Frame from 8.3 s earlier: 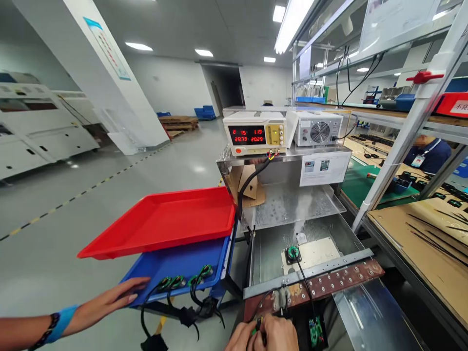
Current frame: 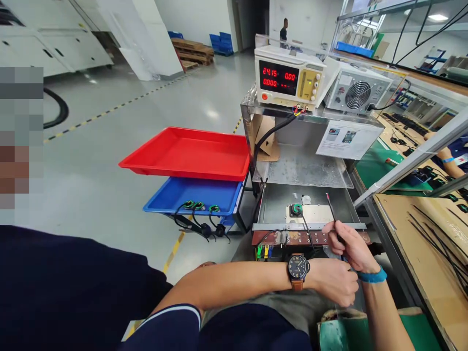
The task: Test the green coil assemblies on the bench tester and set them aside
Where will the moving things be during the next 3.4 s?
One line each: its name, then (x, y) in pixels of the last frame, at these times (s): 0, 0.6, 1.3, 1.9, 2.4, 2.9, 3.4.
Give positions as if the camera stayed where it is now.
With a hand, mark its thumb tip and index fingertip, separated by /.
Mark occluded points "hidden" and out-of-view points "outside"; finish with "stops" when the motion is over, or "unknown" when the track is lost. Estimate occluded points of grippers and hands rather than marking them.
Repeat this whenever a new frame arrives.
left hand: (350, 292)/(341, 293) (296, 244)/(297, 243) (276, 261)/(271, 268) (256, 258)/(258, 251) (254, 257)/(262, 250) (256, 253)/(262, 250) (255, 253)/(261, 250)
right hand: (335, 222)/(324, 231) (312, 264)/(304, 273) (283, 274)/(283, 282) (267, 259)/(266, 266) (267, 254)/(266, 259) stops

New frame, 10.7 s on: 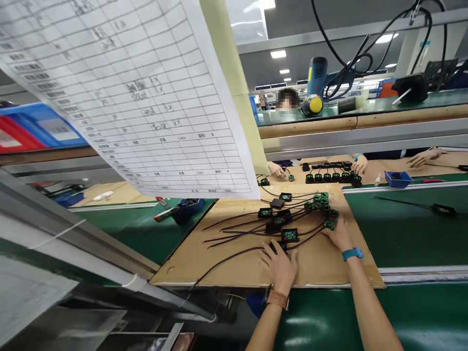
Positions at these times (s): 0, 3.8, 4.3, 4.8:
green coil assembly with black cable: (330, 224) hidden hidden outside
left hand: (293, 251)/(273, 241) outside unknown

